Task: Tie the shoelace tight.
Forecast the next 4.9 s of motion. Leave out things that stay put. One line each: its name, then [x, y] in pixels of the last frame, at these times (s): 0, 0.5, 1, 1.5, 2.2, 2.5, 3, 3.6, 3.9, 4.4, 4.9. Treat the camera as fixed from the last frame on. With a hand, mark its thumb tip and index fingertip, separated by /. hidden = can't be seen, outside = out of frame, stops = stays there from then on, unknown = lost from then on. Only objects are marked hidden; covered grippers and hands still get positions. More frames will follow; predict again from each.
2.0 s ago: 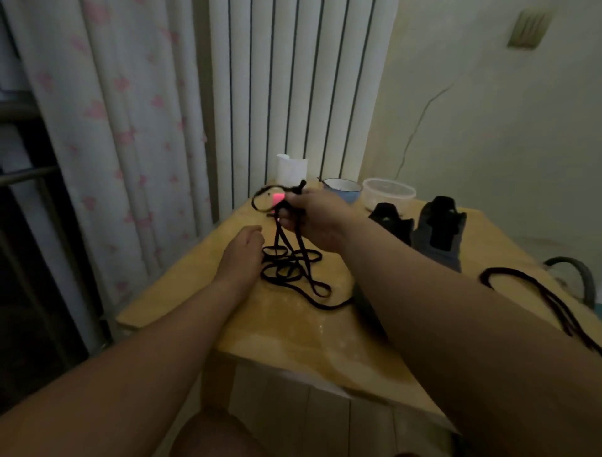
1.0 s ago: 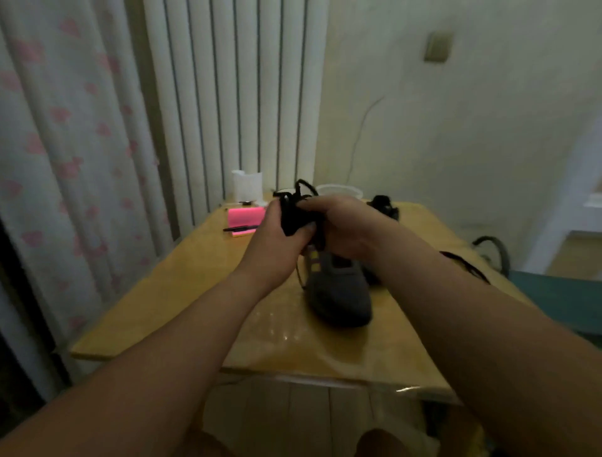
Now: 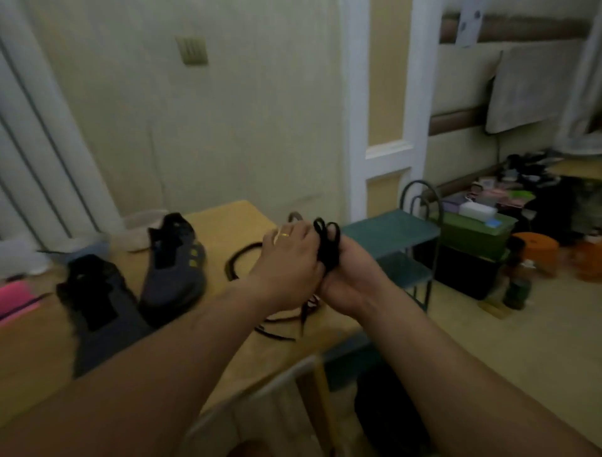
bundled black shoelaces: [325, 249] [413, 340] hidden hidden hidden hidden hidden hidden hidden hidden hidden
gray sneaker with yellow stripes: [100, 311] [100, 311] [100, 311] [90, 332] [87, 335] [91, 337] [78, 335] [63, 359] stops
black shoelace: [235, 269] [235, 269] [235, 269] [235, 269] [235, 269] [234, 291] [235, 282] [213, 279] [151, 278] [163, 302] [157, 298]
black shoelace: [293, 285] [293, 285] [293, 285] [293, 285] [293, 285] [293, 285] [293, 285] [293, 285] [245, 323] [98, 375] [98, 375]
left hand: [315, 259]/[312, 246] [371, 261]/[365, 244] [269, 242]/[275, 240] [113, 339]/[76, 318] [120, 346]/[80, 307] [120, 351]/[82, 309] [93, 313]/[77, 298] [157, 274]/[163, 293] [52, 258]/[61, 260] [171, 247]/[177, 259] [159, 228]/[174, 248]
right hand: [318, 228]/[291, 232] [407, 336]/[411, 330] [344, 245]/[338, 249] [128, 308]/[132, 316] [180, 290]/[169, 296] [241, 312]/[231, 309] [240, 299]/[238, 300] [166, 286]/[166, 284] [211, 266]/[215, 272] [170, 251]/[178, 244] [158, 251]/[168, 256]

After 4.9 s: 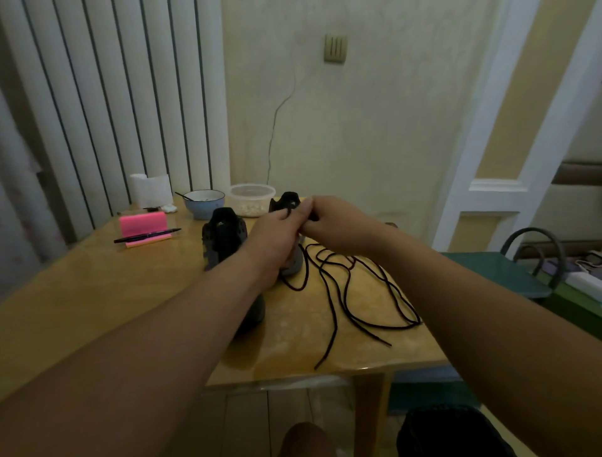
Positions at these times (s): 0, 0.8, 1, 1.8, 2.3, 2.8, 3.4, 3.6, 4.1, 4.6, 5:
gray sneaker with yellow stripes: [226, 250] [226, 250] [226, 250] [226, 250] [226, 250] [226, 250] [226, 250] [226, 250] [226, 250] [218, 274] [214, 276]
black shoelace: [307, 259] [301, 245] [290, 236] [267, 212] [278, 233] [284, 260] [285, 243] [288, 278] [279, 263] [281, 305] [276, 307]
black shoelace: [367, 297] [367, 297] [367, 297] [345, 306] [360, 289] [363, 289] [345, 272] stops
left hand: [307, 201]/[313, 221] [310, 205]/[306, 229] [301, 210]/[311, 220] [207, 173]/[219, 175] [168, 181]/[178, 182] [273, 215]/[282, 215] [289, 212]/[297, 218] [273, 249]/[275, 249] [296, 204]/[308, 218] [197, 241]/[211, 246] [161, 245]/[179, 245]
right hand: [297, 220]/[301, 226] [301, 224]/[301, 190] [294, 231]/[303, 180] [314, 251]/[311, 239] [350, 198]/[335, 216] [349, 257]/[351, 246] [274, 299]/[275, 302] [310, 273]/[309, 280] [311, 159]/[306, 164] [234, 238]/[234, 241] [223, 233]/[217, 231]

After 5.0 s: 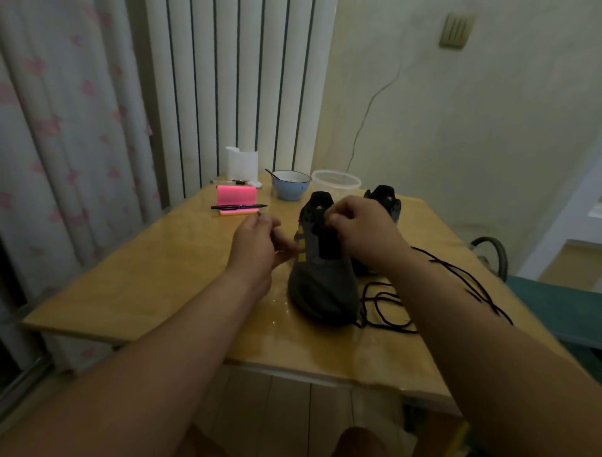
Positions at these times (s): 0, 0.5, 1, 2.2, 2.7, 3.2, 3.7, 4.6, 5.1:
gray sneaker with yellow stripes: [322, 262] [322, 266] [324, 269] [325, 270] [327, 267] [324, 268] [331, 269] [331, 254] [333, 252]
black shoelace: [382, 309] [365, 322] [365, 319] [364, 322] [370, 318] [365, 321] [363, 312] [376, 314] [379, 311]
left hand: [268, 220]/[283, 223] [295, 253]/[297, 255] [299, 253]/[298, 261] [307, 256]/[301, 264] [307, 253]/[305, 265] [315, 260]/[297, 276] [339, 275]/[332, 252] [359, 314]/[319, 270] [365, 313]/[315, 279]
right hand: [329, 219]/[322, 216] [321, 247]/[318, 241] [317, 251]/[314, 245] [314, 250]/[309, 250] [320, 250]/[313, 253] [317, 247]/[322, 260] [323, 247]/[324, 260] [409, 193]/[400, 189] [400, 188]/[401, 202]

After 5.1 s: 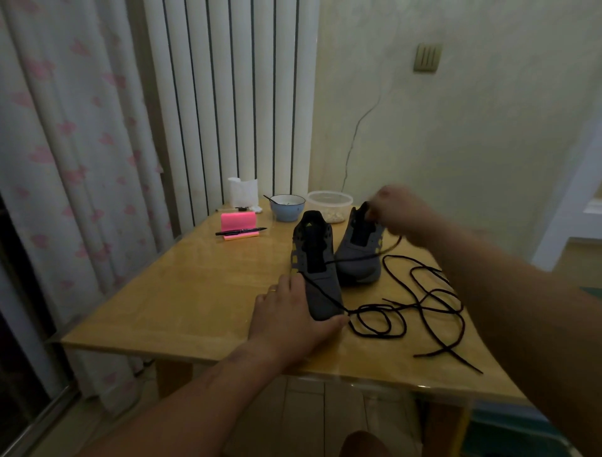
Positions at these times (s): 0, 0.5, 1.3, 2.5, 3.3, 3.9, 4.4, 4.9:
black shoelace: [365, 315] [369, 316] [356, 306] [335, 223] [273, 258] [228, 271] [218, 280] [233, 281]
left hand: [347, 315]/[304, 289] [341, 312]/[301, 281] [290, 255]/[280, 258] [302, 219]/[307, 236] [225, 244]/[224, 259] [314, 233]/[317, 244] [292, 277]/[281, 282] [316, 258]/[323, 263]
right hand: [374, 204]/[376, 216] [322, 236]/[328, 251] [318, 214]/[320, 232] [352, 231]/[351, 232] [360, 232]/[363, 243] [340, 229]/[338, 235] [355, 235]/[339, 227] [345, 255]/[340, 267]

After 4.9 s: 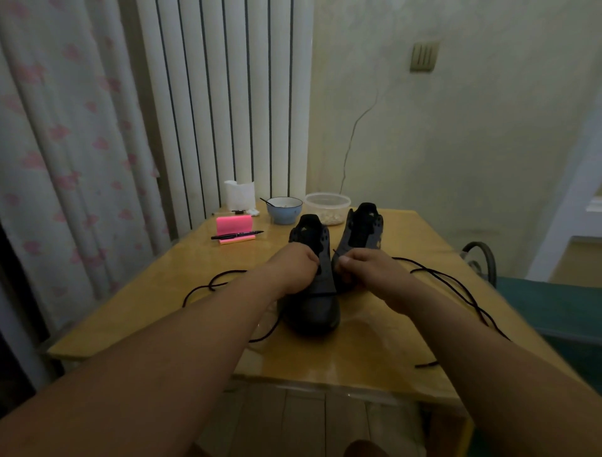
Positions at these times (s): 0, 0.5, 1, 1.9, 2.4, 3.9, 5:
black shoelace: [226, 286] [224, 284] [222, 285] [275, 332] [270, 335] [259, 299] [259, 294]
left hand: [312, 262]/[320, 266] [317, 270]/[326, 268] [318, 269]/[329, 265] [322, 268]/[326, 272] [286, 250]/[299, 252] [310, 260]/[315, 253] [316, 172]/[317, 175]
right hand: [341, 259]/[337, 271] [337, 268]/[340, 283] [335, 264]/[336, 279] [317, 280]/[335, 287] [317, 310]/[332, 288] [300, 308]/[325, 289] [315, 223]/[316, 194]

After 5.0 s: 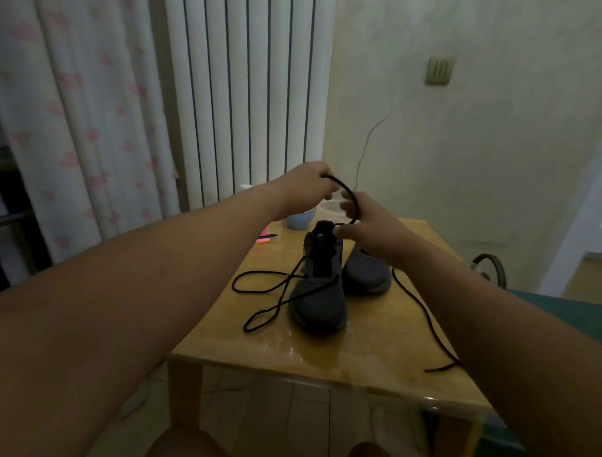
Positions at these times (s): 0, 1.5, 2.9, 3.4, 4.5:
black shoelace: [277, 294] [282, 297] [332, 263] [333, 265] [282, 293]
left hand: [335, 182]/[335, 185] [255, 272]/[249, 264] [340, 131]/[344, 143] [342, 140]/[351, 154] [318, 195]/[325, 208]
right hand: [333, 229]/[334, 202] [346, 221]/[344, 228] [340, 128]/[334, 132] [343, 129]/[338, 133] [338, 195]/[328, 225]

